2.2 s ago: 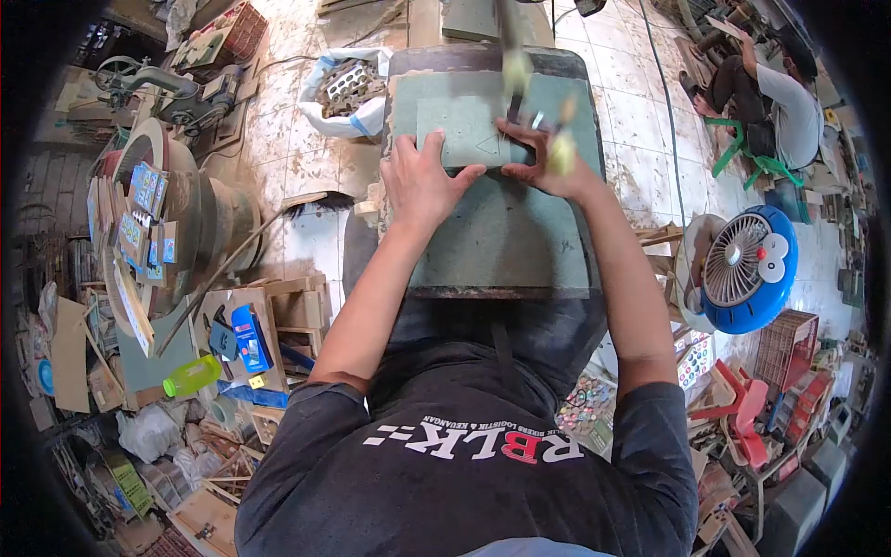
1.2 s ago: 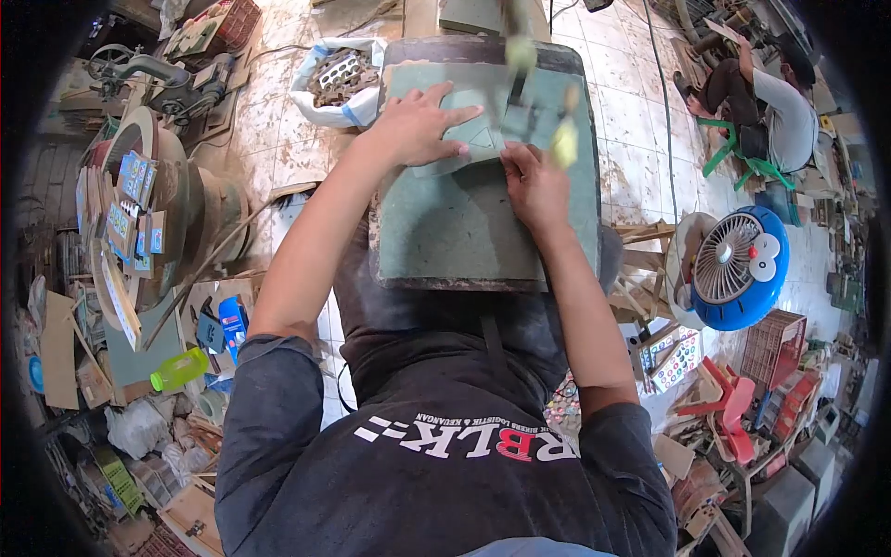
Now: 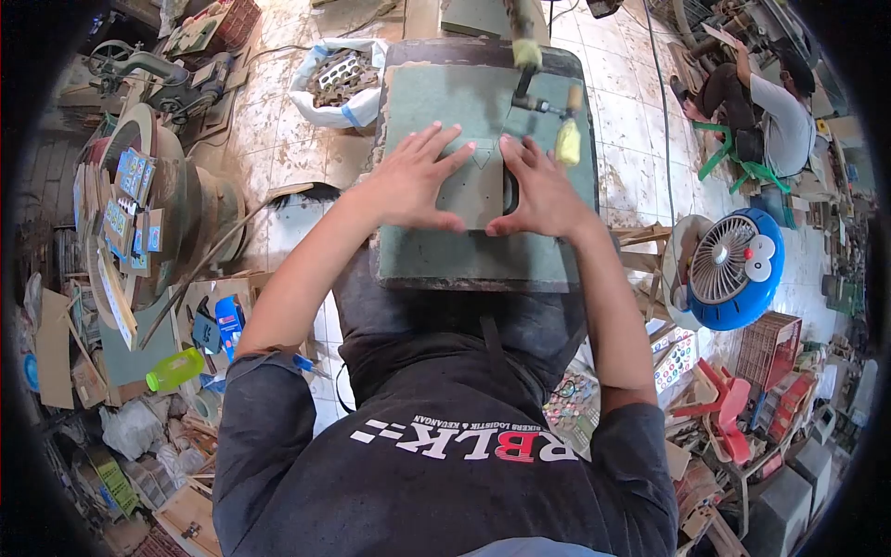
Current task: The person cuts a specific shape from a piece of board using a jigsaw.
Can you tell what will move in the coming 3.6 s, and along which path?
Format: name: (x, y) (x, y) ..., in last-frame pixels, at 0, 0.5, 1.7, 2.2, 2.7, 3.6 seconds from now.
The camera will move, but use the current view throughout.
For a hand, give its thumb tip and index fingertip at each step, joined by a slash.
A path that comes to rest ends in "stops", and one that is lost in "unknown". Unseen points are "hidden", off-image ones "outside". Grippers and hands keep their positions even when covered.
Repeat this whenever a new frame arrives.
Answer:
green rectangular board: (465, 182) (486, 196) (489, 188) (491, 190) (492, 193) (483, 191)
left hand: (457, 216)/(471, 144) (483, 244)/(473, 156) stops
right hand: (492, 229)/(511, 138) (513, 243)/(515, 166) (515, 233)/(517, 161) (516, 234)/(516, 162) (514, 242)/(514, 167) (508, 234)/(514, 165)

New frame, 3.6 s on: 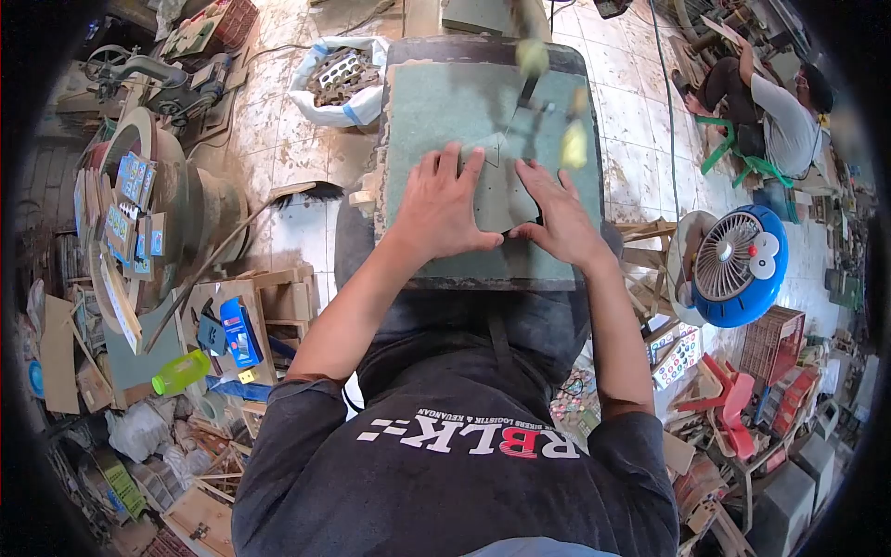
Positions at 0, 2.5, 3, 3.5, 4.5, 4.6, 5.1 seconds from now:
T-handle key with yellow taped end: (574, 131) (574, 131) (574, 131) (574, 131) (581, 115) (568, 144) (551, 231)

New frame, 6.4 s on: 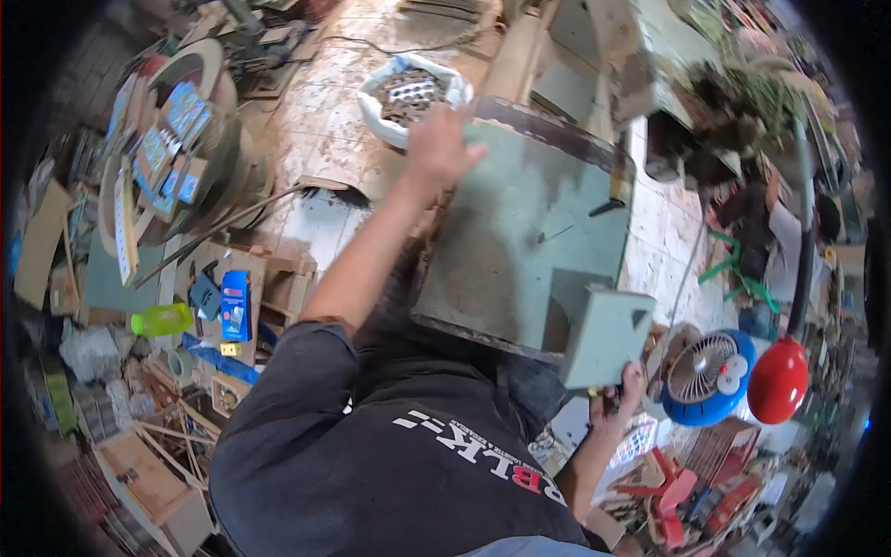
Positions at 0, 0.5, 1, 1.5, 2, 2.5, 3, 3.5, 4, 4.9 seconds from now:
green rectangular board: (607, 338) (614, 309) (630, 317) (636, 299) (647, 306) (644, 304) (635, 299) (614, 291) (569, 247) (540, 235)
T-handle key with yellow taped end: (603, 394) (594, 377) (578, 385) (593, 375) (591, 379) (586, 378) (585, 376) (584, 369) (578, 315) (644, 298)
left hand: (479, 139)/(464, 112) (591, 261)/(599, 259) (615, 284)/(616, 278) (603, 271)/(614, 273) (614, 296)/(613, 291) (612, 296)/(611, 291) (604, 292)/(607, 288) (577, 278)/(586, 268) (582, 257)/(588, 244) (587, 245)/(591, 244)
right hand: (630, 365)/(626, 348) (628, 349)/(621, 328) (606, 352)/(601, 344) (636, 347)/(656, 320) (629, 345)/(619, 348) (631, 352)/(617, 349) (627, 345)/(615, 333) (621, 341)/(632, 301) (575, 285)/(603, 262) (610, 282)/(621, 267)

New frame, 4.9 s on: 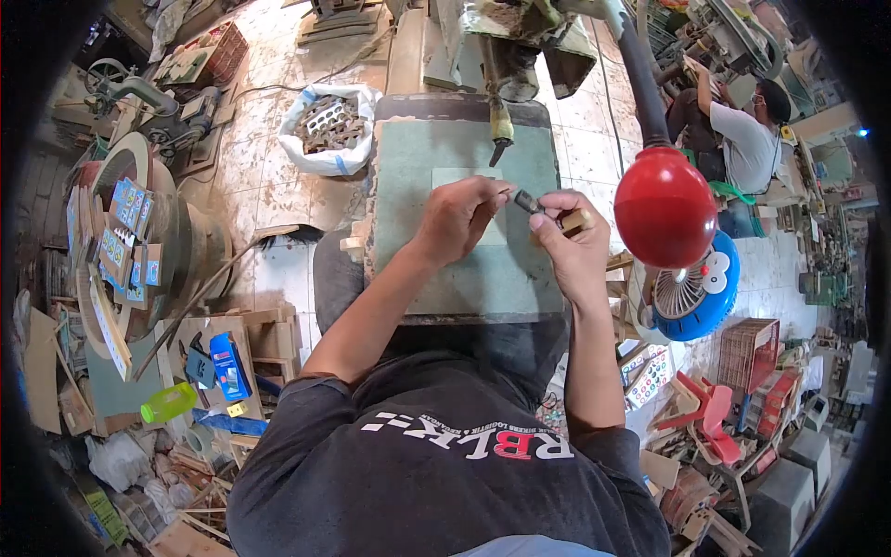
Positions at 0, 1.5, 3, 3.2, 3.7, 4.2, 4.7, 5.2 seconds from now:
T-handle key with yellow taped end: (560, 219) (536, 190) (543, 174) (542, 170) (546, 187) (548, 185) (525, 199) (521, 193)
left hand: (500, 195)/(504, 192) (492, 178)/(497, 162) (492, 180)/(496, 176) (491, 181)/(494, 176) (494, 185)/(496, 176) (501, 174)/(498, 175) (495, 174)/(488, 188) (454, 180)/(455, 179)
right hand: (530, 219)/(537, 201) (516, 185)/(506, 166) (539, 173)/(540, 148) (537, 170)/(541, 150) (544, 140)/(536, 144) (555, 157)/(548, 141) (508, 194)/(518, 172) (524, 218)/(509, 166)

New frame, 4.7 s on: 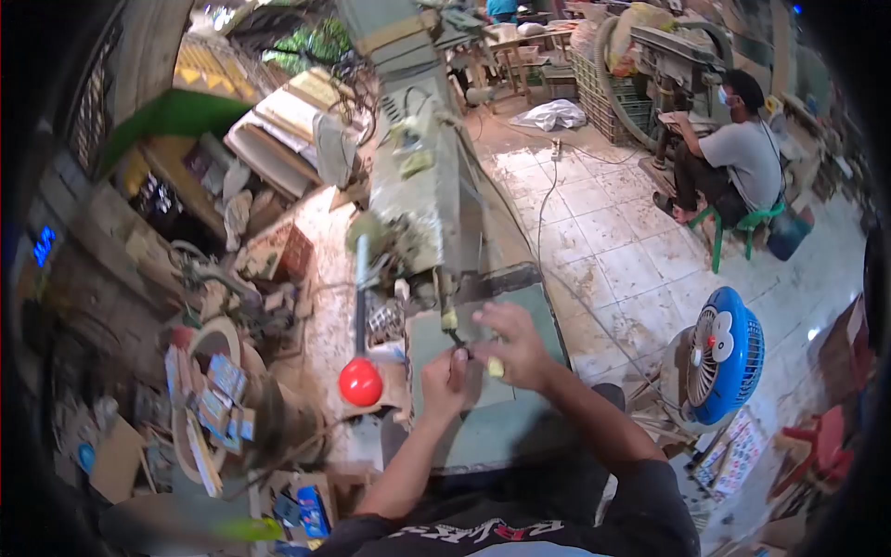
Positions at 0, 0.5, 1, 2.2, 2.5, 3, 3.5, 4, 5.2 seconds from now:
T-handle key with yellow taped end: (491, 362) (469, 361) hidden (484, 333) (492, 331) (506, 330) (507, 342) (519, 342) (454, 369)
left hand: (461, 351)/(471, 360) (450, 359)/(456, 357) (454, 354)/(454, 352) (470, 354)/(472, 350) (478, 359)/(479, 349) (466, 348)/(473, 345) (469, 346)/(477, 344) (463, 347)/(475, 350) (466, 362)/(453, 338)
right hand: (478, 362)/(478, 344) (486, 378)/(472, 341) (473, 357)/(477, 349) (465, 356)/(472, 339) (477, 352)/(477, 322) (497, 343)/(485, 330) (489, 315)/(490, 303) (501, 308)/(495, 308) (469, 396)/(509, 305)

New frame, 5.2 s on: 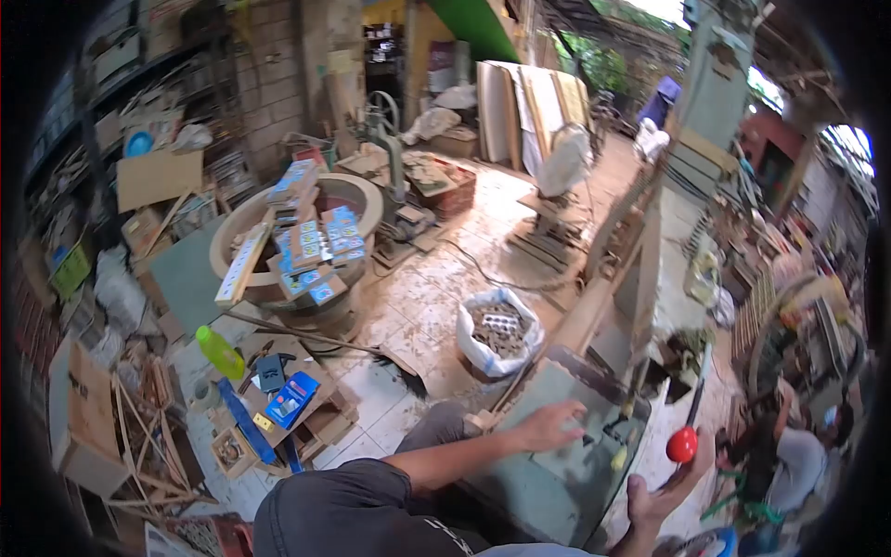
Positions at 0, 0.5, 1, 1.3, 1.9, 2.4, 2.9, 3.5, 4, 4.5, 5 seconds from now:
lever with red ball knob: (682, 446) (716, 399) hidden hidden hidden hidden hidden hidden hidden hidden hidden
left hand: (579, 437)/(581, 410) (546, 465)/(565, 419) (549, 466)/(566, 414) (548, 465)/(572, 420) (540, 457)/(579, 420) (544, 456)/(581, 419) (546, 459)/(578, 418) (550, 462)/(576, 418) (553, 463)/(572, 417) (539, 461)/(564, 417) (540, 464)/(560, 423)
right hand: (631, 478)/(694, 444) (733, 369)/(718, 375) (734, 277)/(743, 267) (634, 453)/(643, 447) (550, 473)/(581, 454) (552, 471)/(582, 452) (554, 474)/(582, 449) (558, 472)/(584, 447) (564, 473)/(582, 446) (571, 473)/(579, 453) (559, 480)/(579, 456)

